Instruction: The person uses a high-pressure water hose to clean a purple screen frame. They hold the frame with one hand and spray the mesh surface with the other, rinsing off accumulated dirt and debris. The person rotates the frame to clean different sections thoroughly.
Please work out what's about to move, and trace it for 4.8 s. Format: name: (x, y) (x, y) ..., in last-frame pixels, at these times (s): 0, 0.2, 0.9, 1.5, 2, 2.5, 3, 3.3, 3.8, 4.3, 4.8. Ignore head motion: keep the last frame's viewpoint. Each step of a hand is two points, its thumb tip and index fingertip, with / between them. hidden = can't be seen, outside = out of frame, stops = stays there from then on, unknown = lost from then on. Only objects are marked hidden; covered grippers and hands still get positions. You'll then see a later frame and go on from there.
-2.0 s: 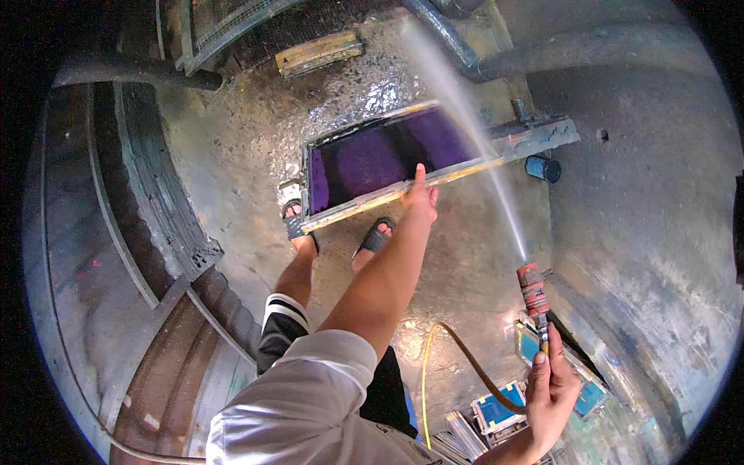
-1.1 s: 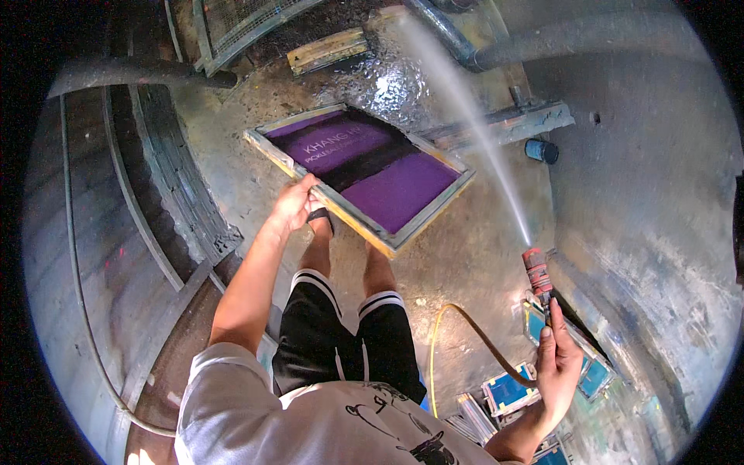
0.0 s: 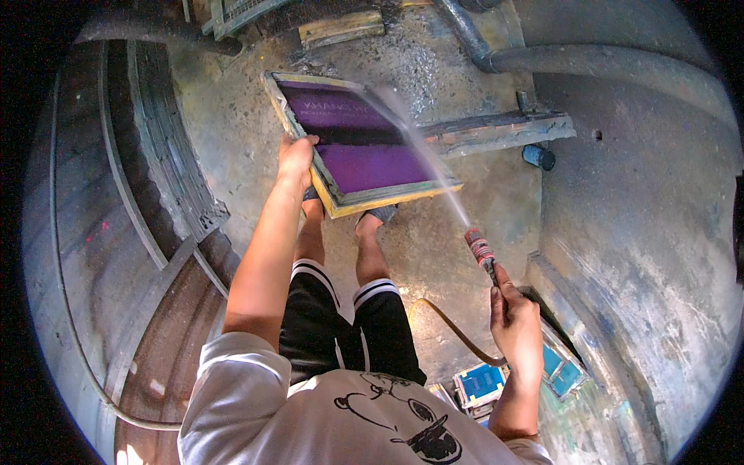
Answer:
purple screen printing frame: (355, 142) (353, 139) (354, 135) (355, 134) (352, 133) (354, 134) (356, 132) stops
red spray nozzle with yellow hose: (481, 251) (480, 246) (471, 215) (459, 202) (453, 194) (450, 190) (446, 183) (445, 181) (437, 176) (421, 167) (421, 163)
left hand: (315, 138)/(306, 128) (317, 134)/(307, 125) (316, 126)/(307, 120) (318, 124)/(311, 117) (319, 122)/(311, 116) (319, 120)/(313, 115) (318, 121)/(315, 114) (320, 121)/(314, 116) (321, 118)/(313, 113) (321, 113)/(319, 106) (321, 111)/(319, 105)
right hand: (500, 294)/(501, 270) (499, 289)/(500, 264) (490, 253)/(489, 228) (477, 234)/(477, 215) (471, 227)/(471, 210) (465, 223)/(464, 200) (465, 216)/(463, 197) (458, 214)/(457, 192) (437, 212)/(444, 197) (429, 196)/(430, 191) (429, 190)/(428, 186)

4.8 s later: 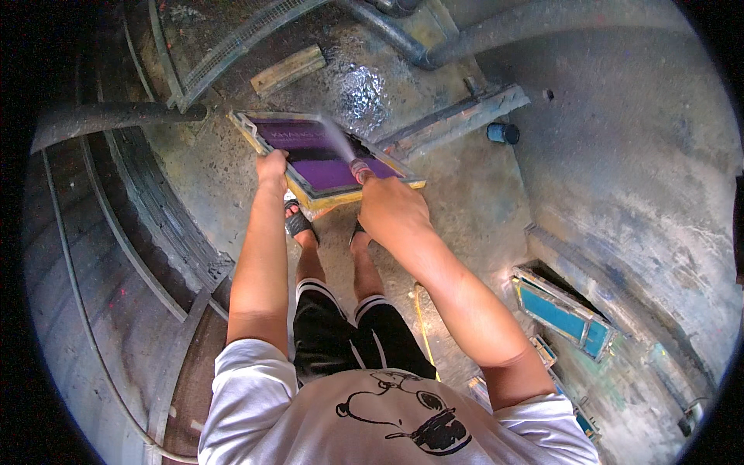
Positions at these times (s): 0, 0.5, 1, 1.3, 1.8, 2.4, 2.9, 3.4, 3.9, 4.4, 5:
purple screen printing frame: (319, 157) (317, 158) (318, 160) (318, 161) (320, 161) (320, 161) (326, 160) (322, 161) (313, 179) (315, 172) (318, 169)
red spray nozzle with yellow hose: (363, 173) (374, 171) (375, 166) (370, 164) (360, 159) (397, 176) (420, 181) (416, 172) (423, 167) (414, 155) (404, 148)
left hand: (284, 151)/(282, 147) (282, 153)/(280, 150) (280, 152)/(280, 150) (276, 153)/(276, 151) (270, 153)/(271, 151) (270, 153)/(271, 153) (277, 151)/(276, 152) (273, 156)/(274, 157) (259, 192)/(259, 190) (262, 180)/(266, 178) (265, 174)/(266, 172)
right hand: (374, 192)/(376, 190) (384, 189)/(388, 188) (381, 188)/(381, 178) (374, 182)/(374, 178) (354, 185)/(353, 182) (402, 199)/(401, 186) (430, 203)/(424, 188) (431, 193)/(429, 188) (440, 185)/(436, 179) (431, 172)/(426, 168) (419, 165)/(419, 161)

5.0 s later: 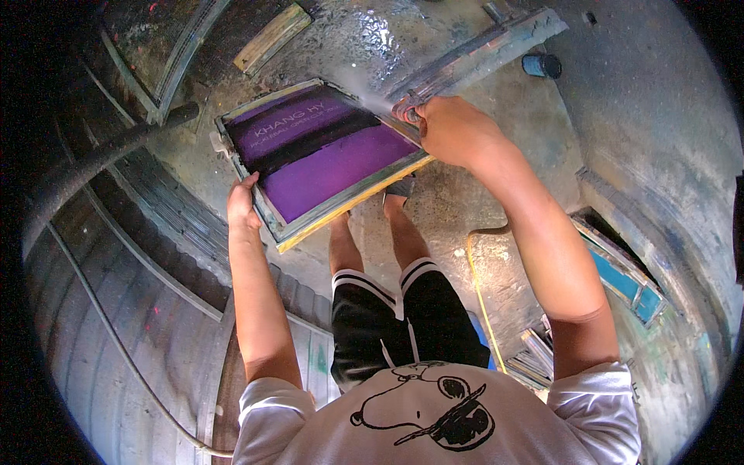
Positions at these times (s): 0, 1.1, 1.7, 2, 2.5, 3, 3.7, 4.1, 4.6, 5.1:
red spray nozzle with yellow hose: (406, 113) (401, 109) (399, 106) (400, 105) (404, 98) (413, 164) (402, 155) stops
left hand: (255, 172)/(257, 168) (259, 169)/(260, 165) (258, 169)/(260, 163) (257, 170)/(259, 164) (259, 167)/(263, 163) (259, 154)/(264, 150) stops
right hand: (430, 134)/(431, 125) (428, 120)/(418, 112) (423, 115)/(414, 104) (424, 114)/(412, 104) (432, 108)/(418, 98) (435, 198)/(434, 178) (422, 185)/(422, 165) (421, 186)/(419, 165) stops

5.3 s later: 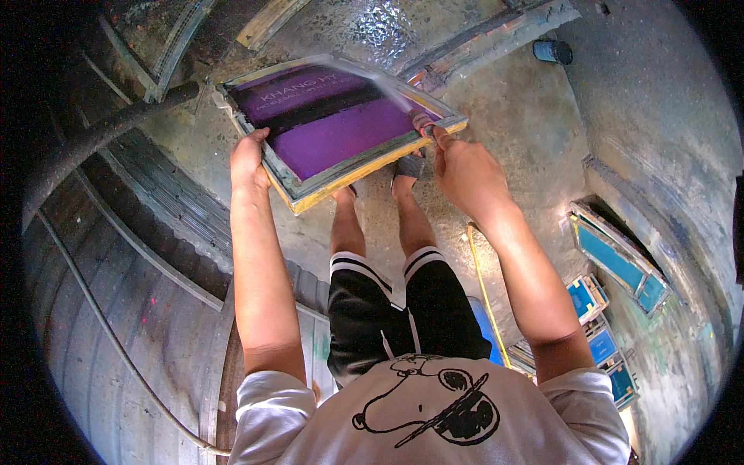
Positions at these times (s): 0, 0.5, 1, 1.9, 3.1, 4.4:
red spray nozzle with yellow hose: (424, 126) (424, 124) (420, 120) (396, 117) (410, 116) (396, 107)
right hand: (444, 155)/(440, 134) (443, 151)/(439, 131) (437, 145)/(434, 126) (412, 148)/(415, 144) (424, 137)/(425, 124) (411, 136)/(411, 131)

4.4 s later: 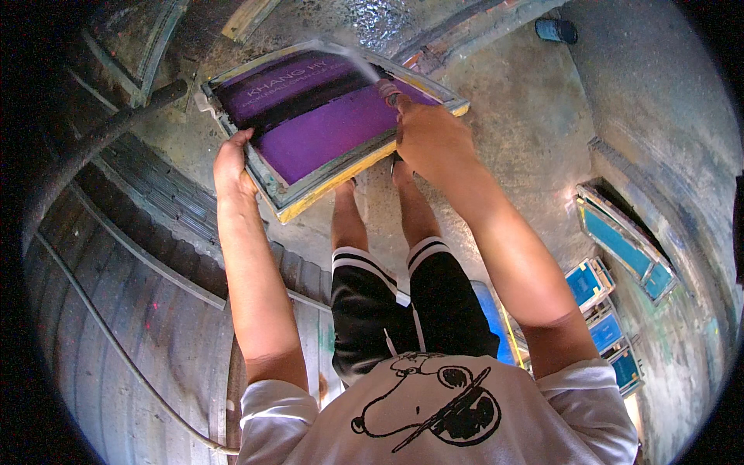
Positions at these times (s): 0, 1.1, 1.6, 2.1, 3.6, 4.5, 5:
red spray nozzle with yellow hose: (391, 93) (405, 96) (400, 95) (387, 95) (375, 95) (365, 91) (366, 90)
right hand: (408, 124)/(409, 119) (423, 121)/(422, 118) (416, 121)/(416, 114) (401, 126)/(403, 119) (385, 129)/(388, 106) (365, 114)/(372, 111) (365, 113)/(372, 110)

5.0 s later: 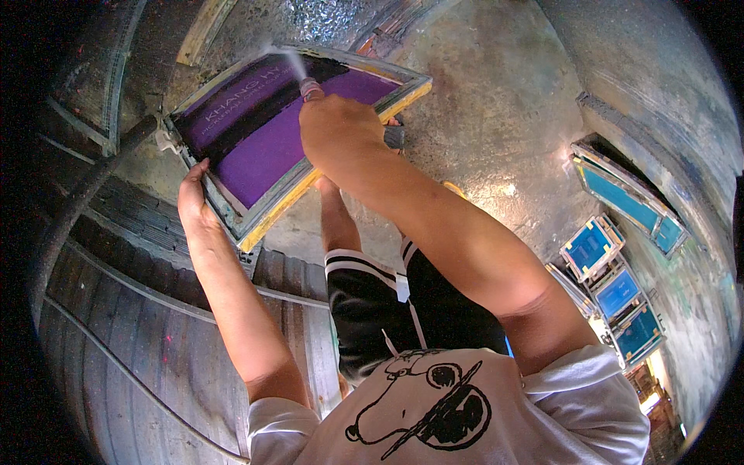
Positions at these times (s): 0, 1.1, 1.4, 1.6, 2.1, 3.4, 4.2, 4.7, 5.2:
red spray nozzle with yellow hose: (310, 90) (288, 86) (282, 90) (283, 90) (291, 85) (286, 87) (306, 87) stops
right hand: (313, 115)/(322, 109) (282, 120)/(288, 109) (275, 132)/(275, 128) (275, 134)/(274, 128) (290, 147)/(284, 126) (282, 148)/(274, 131) (300, 152)/(294, 132) (303, 137)/(301, 119) (302, 143)/(298, 121)

